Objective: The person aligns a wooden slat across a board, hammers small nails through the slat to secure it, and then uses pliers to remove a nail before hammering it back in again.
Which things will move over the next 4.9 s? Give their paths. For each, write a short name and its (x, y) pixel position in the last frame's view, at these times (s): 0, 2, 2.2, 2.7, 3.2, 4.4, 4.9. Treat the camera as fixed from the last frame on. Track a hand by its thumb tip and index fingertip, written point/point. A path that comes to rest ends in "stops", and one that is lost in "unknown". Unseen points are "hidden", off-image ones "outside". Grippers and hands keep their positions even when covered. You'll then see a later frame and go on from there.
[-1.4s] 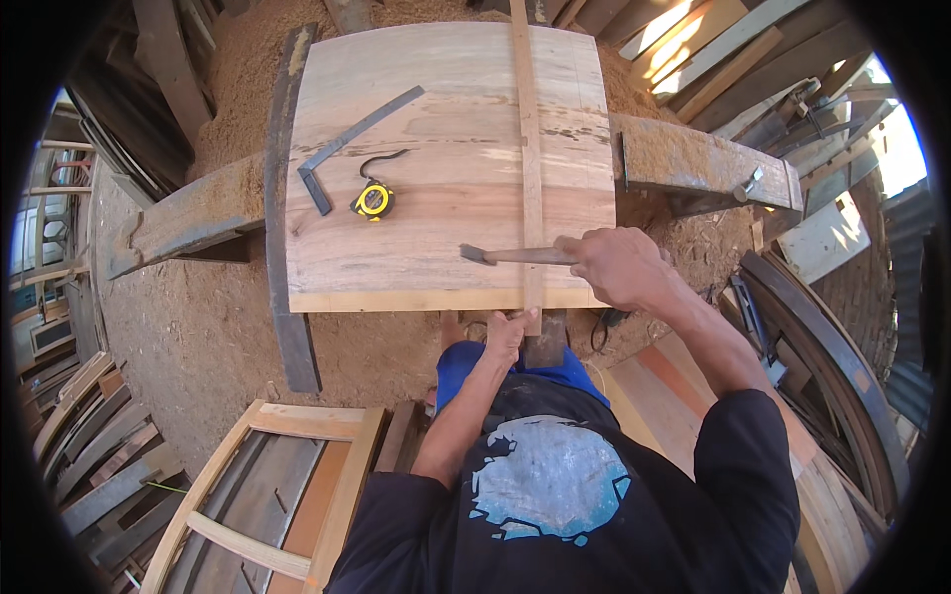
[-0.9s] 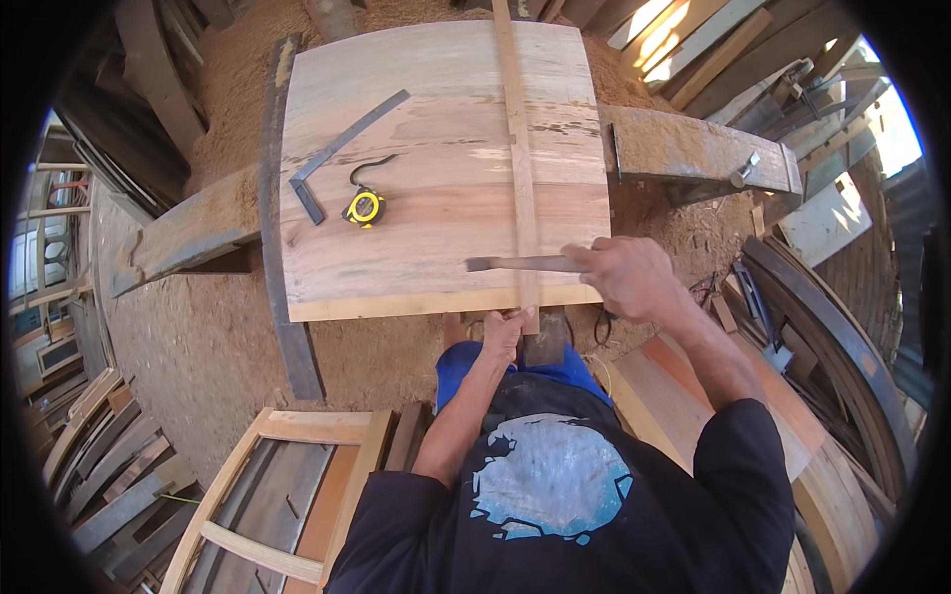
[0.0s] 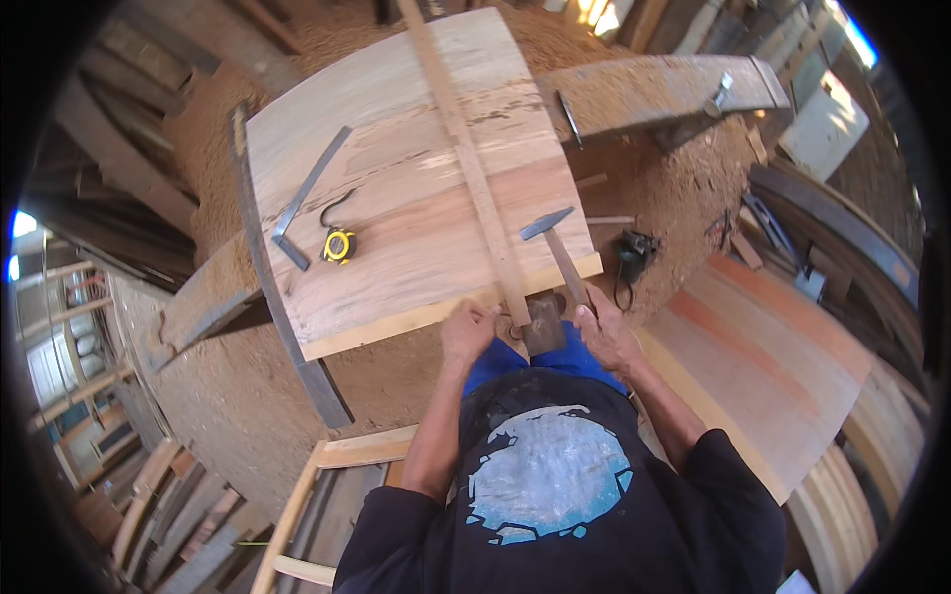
wooden-handled hammer: (562, 260) (548, 272) (545, 272) (547, 272) (557, 303) (572, 318) (524, 325)
left hand: (497, 311)/(480, 307) (492, 219)/(473, 182) (489, 218)/(470, 183) (509, 313)/(513, 316) (510, 315)/(503, 304) stops
right hand: (578, 308)/(578, 287) (518, 308)/(528, 305) (516, 306)/(527, 305) (521, 306)/(534, 306) (553, 338)/(565, 312) (564, 352)/(573, 326) (539, 359)/(545, 335)

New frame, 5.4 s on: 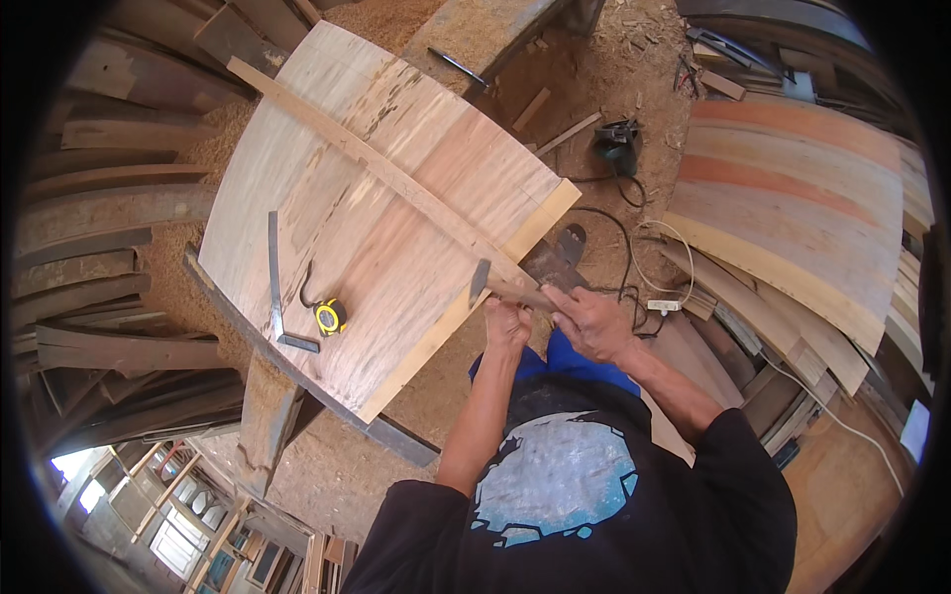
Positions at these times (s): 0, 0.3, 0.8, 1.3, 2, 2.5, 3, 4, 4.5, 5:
wooden-handled hammer: (520, 294) (511, 287) (507, 266) (505, 282) (505, 309) (503, 285) (512, 282) (510, 202) (540, 223) (540, 223)
left hand: (518, 281)/(508, 274) (519, 284)/(509, 275) (522, 283)/(516, 274) (522, 285)/(516, 277) (423, 230)/(386, 220) (438, 190)/(387, 173) (436, 190)/(390, 171) (439, 209)/(397, 184) (455, 210)/(417, 182) (421, 216)/(383, 190)
right hand: (560, 318)/(548, 289) (550, 315)/(537, 283) (543, 296)/(535, 264) (542, 302)/(533, 274) (551, 331)/(537, 304) (535, 324)/(525, 298) (544, 308)/(538, 271) (533, 242)/(531, 214) (620, 279)/(624, 272) (617, 297)/(614, 300)

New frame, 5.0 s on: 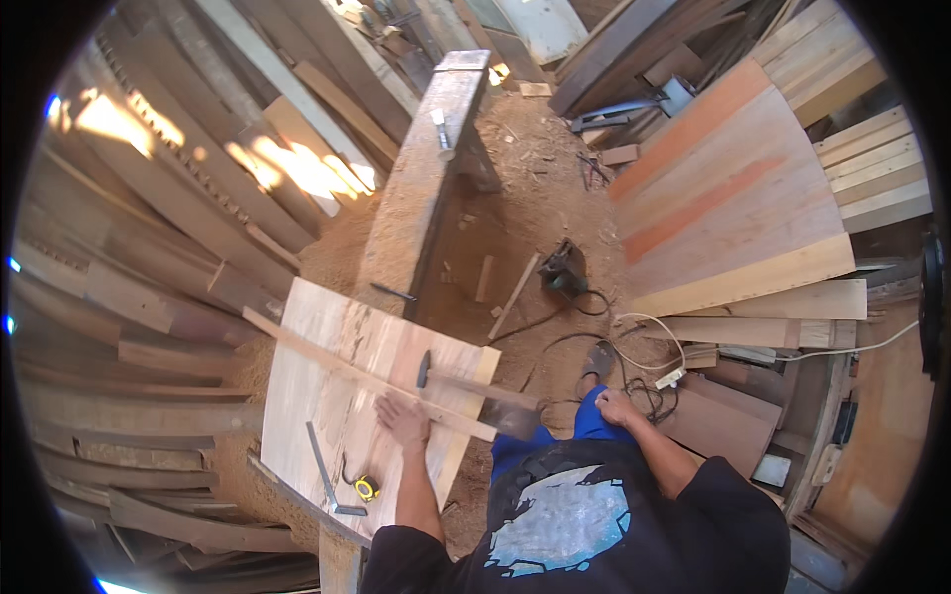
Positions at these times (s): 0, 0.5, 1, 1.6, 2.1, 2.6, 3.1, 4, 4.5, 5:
small black box of nails: hidden hidden (842, 412) (842, 412) (842, 412) (842, 420) (816, 392) (749, 394) (762, 396) (764, 379)
left hand: (414, 404)/(381, 393) (402, 399)/(373, 390) (397, 382)/(372, 373) (428, 372)/(407, 356) (577, 368)/(568, 361) (645, 380)/(634, 372) (791, 344)/(791, 367) (738, 355)/(764, 370) (756, 352)/(775, 366) (753, 335)/(775, 352)
right hand: (593, 401)/(596, 403) (637, 380)/(635, 381) (629, 466)/(624, 468) (714, 466)/(708, 465) (823, 444)/(815, 450) (829, 436)/(825, 442) (829, 406)/(828, 405) (765, 422)/(766, 406) (774, 413)/(778, 406) (761, 405)/(762, 393)

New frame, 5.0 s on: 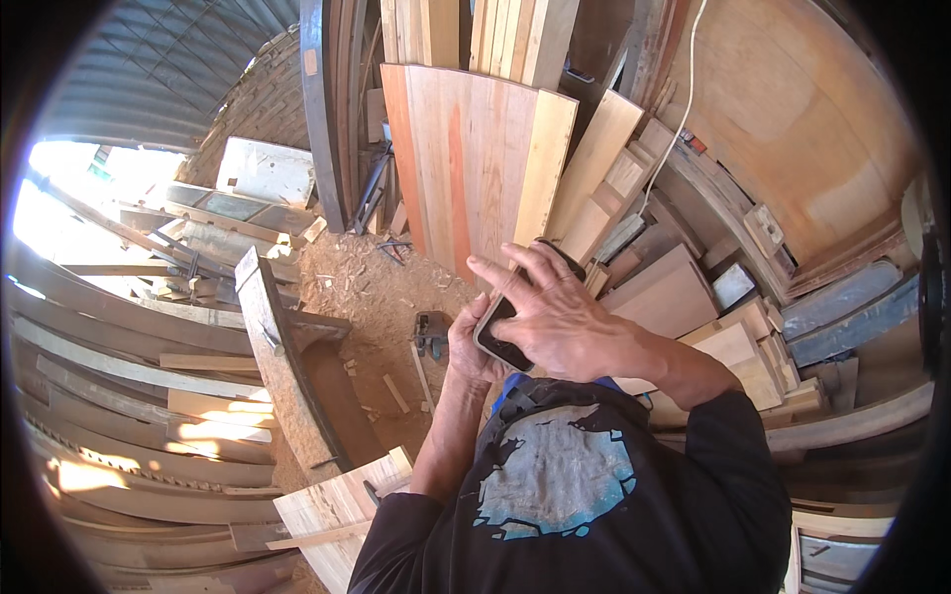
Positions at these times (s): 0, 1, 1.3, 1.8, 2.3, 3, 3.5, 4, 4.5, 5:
small black box of nails: (513, 316) (494, 294) (493, 294) (503, 289) (500, 287) (615, 288) (662, 254) (733, 187) (727, 187) hidden
small metal nail: hidden hidden hidden hidden (510, 252) hidden hidden (716, 193) hidden hidden
left hand: (474, 297)/(514, 281) (452, 288)/(492, 266) (464, 286)/(496, 261) (456, 283)/(497, 266) (456, 292)/(499, 275) (587, 275)/(607, 278) (635, 240)/(655, 251) (573, 297)/(579, 303) (571, 314)/(572, 312) (567, 326)/(568, 320)
right hand: (522, 340)/(515, 331) (509, 327)/(505, 309) (501, 315)/(498, 305) (508, 279)/(500, 274) (540, 241)/(539, 243) (613, 303)/(612, 323) (670, 254)/(663, 270) (733, 199)/(726, 202) (720, 195)/(712, 201) (563, 320)/(562, 313)

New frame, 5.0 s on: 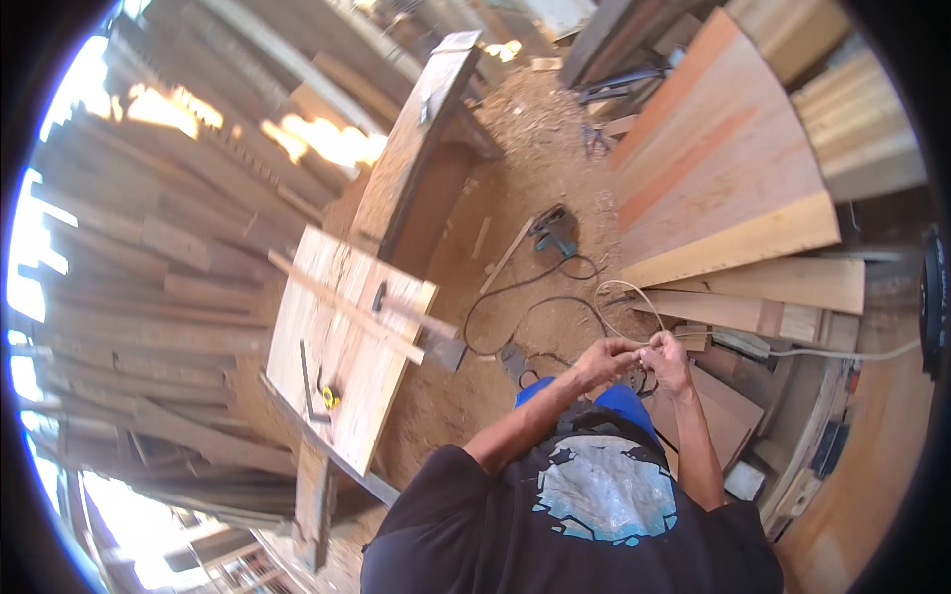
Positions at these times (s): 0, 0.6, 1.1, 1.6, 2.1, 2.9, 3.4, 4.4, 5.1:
wooden-handled hammer: (413, 313) (333, 307) (348, 317) (383, 363) (384, 366) (386, 303) (395, 305) stops
left hand: (639, 358)/(645, 354) (420, 360)/(419, 357) (393, 351)/(392, 350) (382, 325)/(373, 318) (377, 328)/(363, 322) (393, 325)/(387, 322) (385, 316)/(366, 313) (394, 141)/(393, 144) (398, 138)/(397, 141)
right hand: (642, 350)/(648, 344) (441, 326)/(446, 310) (445, 342)/(442, 327) (463, 393)/(450, 372) (451, 392)/(445, 377) (429, 314)/(431, 300) (477, 304)/(481, 294) (587, 179)/(593, 181) (578, 142)/(585, 146)

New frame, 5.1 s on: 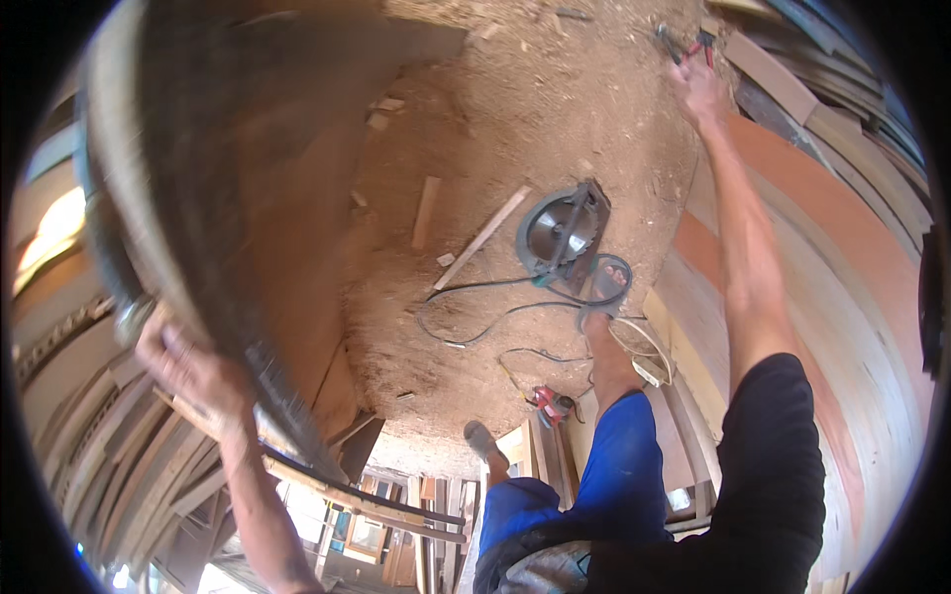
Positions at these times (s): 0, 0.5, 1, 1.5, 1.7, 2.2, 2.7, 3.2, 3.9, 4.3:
dark metal pincer pliers: (681, 53) (661, 350) (438, 585) (415, 530) (428, 536) (408, 529) (410, 526) (410, 522) (335, 414) (221, 309)
left hand: (169, 325)/(169, 306) (227, 269)/(211, 259) (385, 517)/(398, 519) (356, 494)/(354, 486) (340, 479)/(330, 475) (344, 469)/(322, 465) (346, 472)/(323, 465) (348, 471)/(324, 466) (345, 471)/(333, 467) (342, 478)/(338, 474)
right hand: (671, 67)/(678, 72) (682, 406)/(666, 404) outside (429, 554)/(436, 549) (440, 559)/(445, 557) (414, 549)/(420, 544) (415, 550)/(423, 549) (421, 547)/(426, 551) (370, 456)/(366, 451) (261, 362)/(249, 331)

